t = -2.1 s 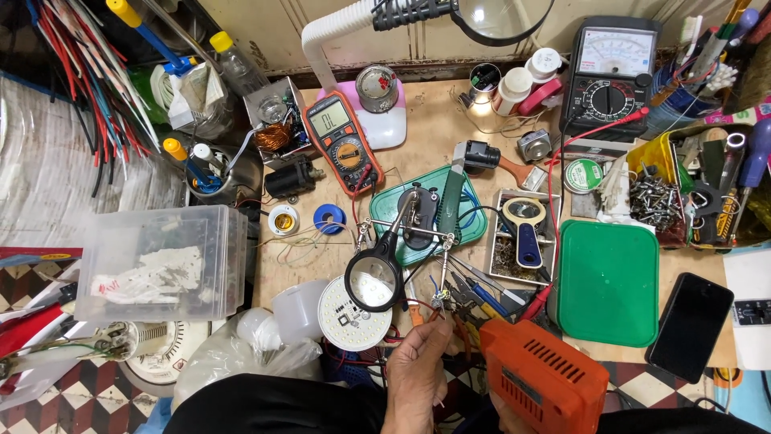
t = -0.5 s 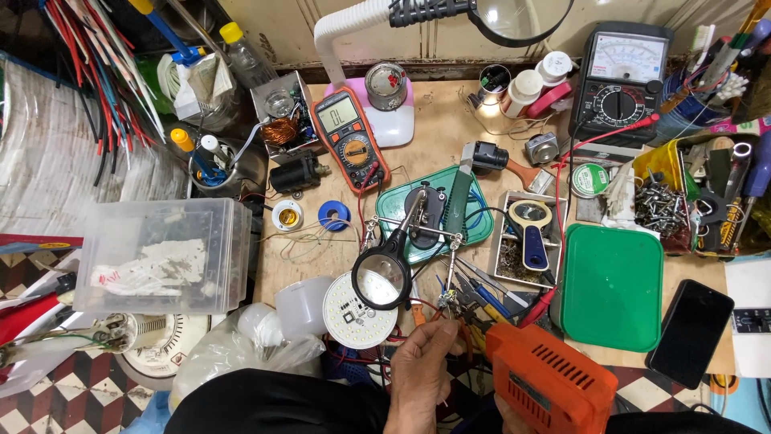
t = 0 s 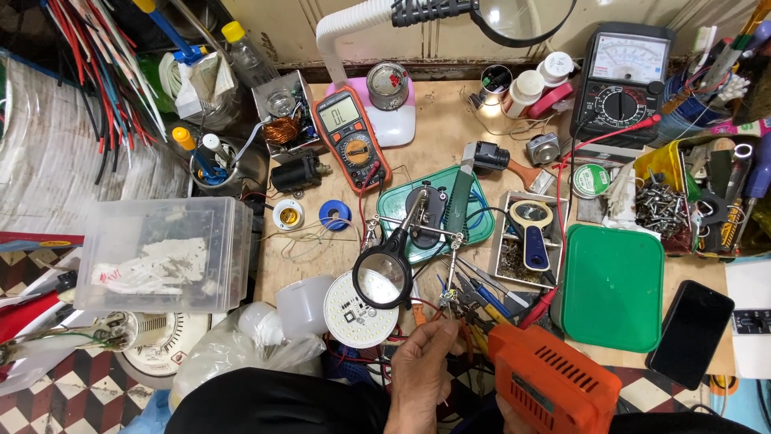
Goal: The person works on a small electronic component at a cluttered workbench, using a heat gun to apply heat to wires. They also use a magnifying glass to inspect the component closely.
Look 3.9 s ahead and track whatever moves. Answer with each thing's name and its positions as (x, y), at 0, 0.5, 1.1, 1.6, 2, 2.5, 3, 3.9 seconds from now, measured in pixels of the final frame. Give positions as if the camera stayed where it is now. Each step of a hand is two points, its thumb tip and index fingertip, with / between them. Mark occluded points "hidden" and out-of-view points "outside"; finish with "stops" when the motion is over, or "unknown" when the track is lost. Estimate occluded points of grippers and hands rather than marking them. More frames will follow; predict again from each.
orange soldering gun: (552, 380) (552, 380) (552, 380) (552, 381) (552, 379) (551, 379) (551, 379) (571, 379)
right hand: (520, 375)/(572, 351) (540, 382)/(573, 350) (513, 388)/(574, 355) (519, 386)/(573, 352) (542, 383)/(571, 349) (551, 382)/(570, 349) (560, 385)/(575, 350) (506, 387)/(562, 343)

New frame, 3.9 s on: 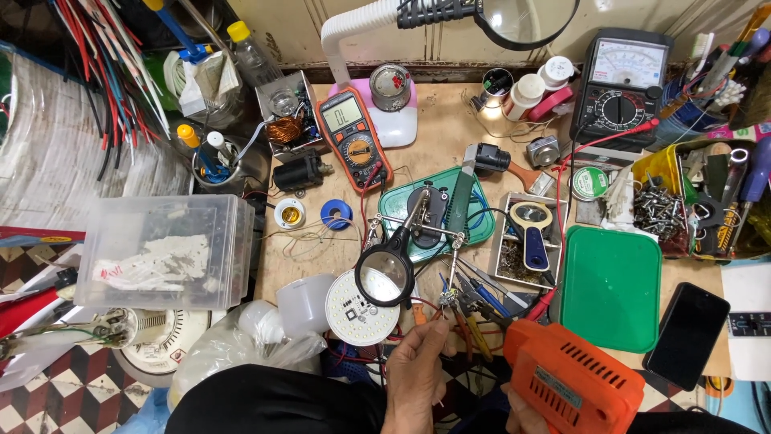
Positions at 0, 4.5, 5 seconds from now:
orange soldering gun: (571, 377) (569, 377) (610, 388)
left hand: (441, 324)/(449, 325) (446, 315)/(456, 319) (487, 379)/(490, 383)
right hand: (507, 385)/(563, 342) (506, 398)/(549, 352) (525, 405)/(528, 394)

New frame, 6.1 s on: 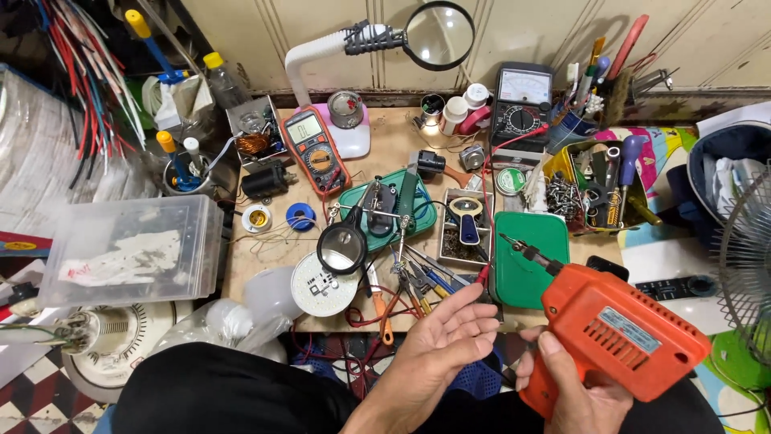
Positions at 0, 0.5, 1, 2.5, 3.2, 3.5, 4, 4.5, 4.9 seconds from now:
orange soldering gun: (617, 335) (552, 345) (505, 323) (498, 320) (531, 322) (530, 325) (507, 329) (493, 331) (488, 326)
thin pale pink wire: hidden (427, 345) (404, 307) (401, 308) (401, 310) stops
left hand: (490, 343)/(483, 289) (423, 325)/(429, 311) (392, 294)/(400, 297) (390, 283)/(402, 286) (379, 278)/(396, 274) (386, 284)/(397, 282) (393, 300)/(402, 295) (398, 295)/(408, 301) (395, 294)/(404, 299)
right hand: (544, 332)/(537, 331) (491, 350)/(491, 348) (458, 328)/(462, 327) (447, 337)/(481, 302) (481, 326)/(479, 335) (480, 330)/(478, 334) (460, 336)/(456, 341) (444, 346)/(477, 312) (439, 343)/(470, 300)

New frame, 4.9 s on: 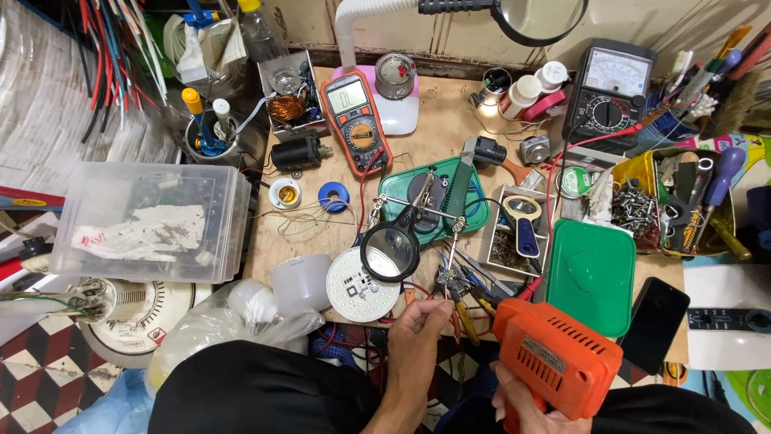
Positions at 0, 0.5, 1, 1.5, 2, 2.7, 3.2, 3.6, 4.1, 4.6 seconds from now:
right hand: (495, 366)/(534, 322) (492, 362)/(522, 326) (495, 359)/(513, 349) (495, 360)/(521, 336) (494, 360)/(521, 335) (496, 357)/(513, 345) (498, 357)/(516, 340) (496, 361)/(517, 341) (499, 358)/(517, 337) (498, 360)/(514, 345)

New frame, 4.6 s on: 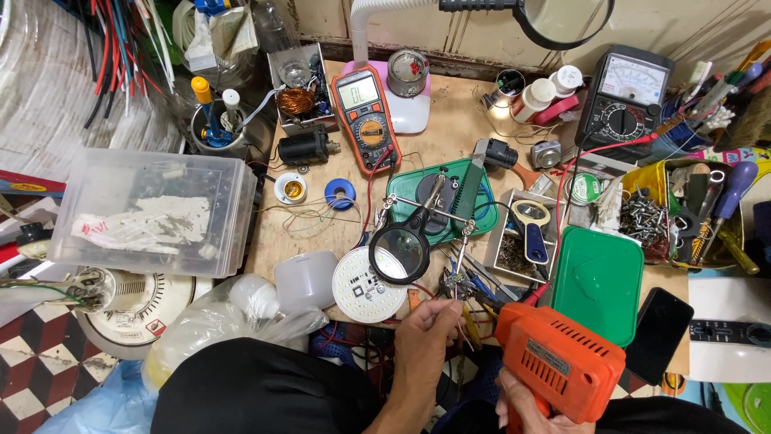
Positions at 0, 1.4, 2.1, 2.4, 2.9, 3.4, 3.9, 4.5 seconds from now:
right hand: (504, 369)/(521, 354) (505, 367)/(528, 346) (507, 366)/(526, 347) (506, 367)/(526, 349) (506, 367)/(526, 348) (506, 367)/(519, 357) (509, 366)/(536, 333) (507, 368)/(522, 354)

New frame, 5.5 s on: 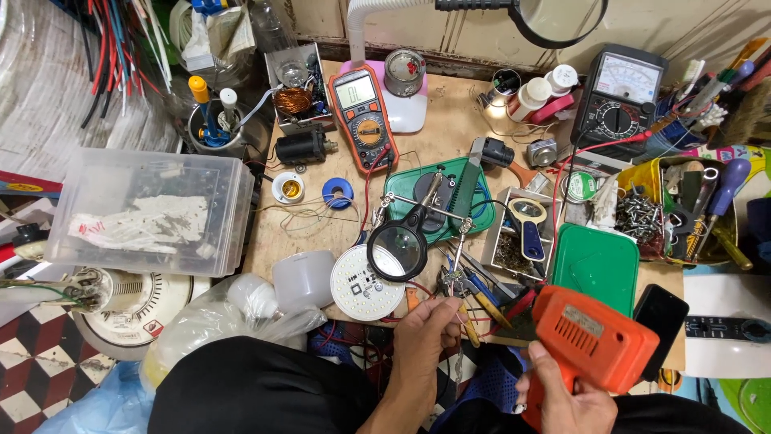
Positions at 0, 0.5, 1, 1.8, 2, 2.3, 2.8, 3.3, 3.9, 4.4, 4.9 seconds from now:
orange soldering gun: (590, 341) (568, 299) (582, 308) (584, 348) (587, 359) (572, 358) (562, 360) stops
left hand: (454, 300)/(464, 315) (455, 302)/(466, 310) (455, 303)/(464, 312) (456, 301)/(466, 308) (457, 299)/(466, 305) (453, 297)/(460, 297) stops
right hand: (537, 342)/(534, 350) (523, 305)/(518, 323) (536, 312)/(529, 331) (535, 349)/(532, 365) (527, 358)/(561, 336) (515, 359)/(517, 360) (508, 366)/(511, 373) (508, 366)/(517, 361) (503, 369)/(528, 342) (502, 368)/(525, 347) (505, 363)/(512, 366)

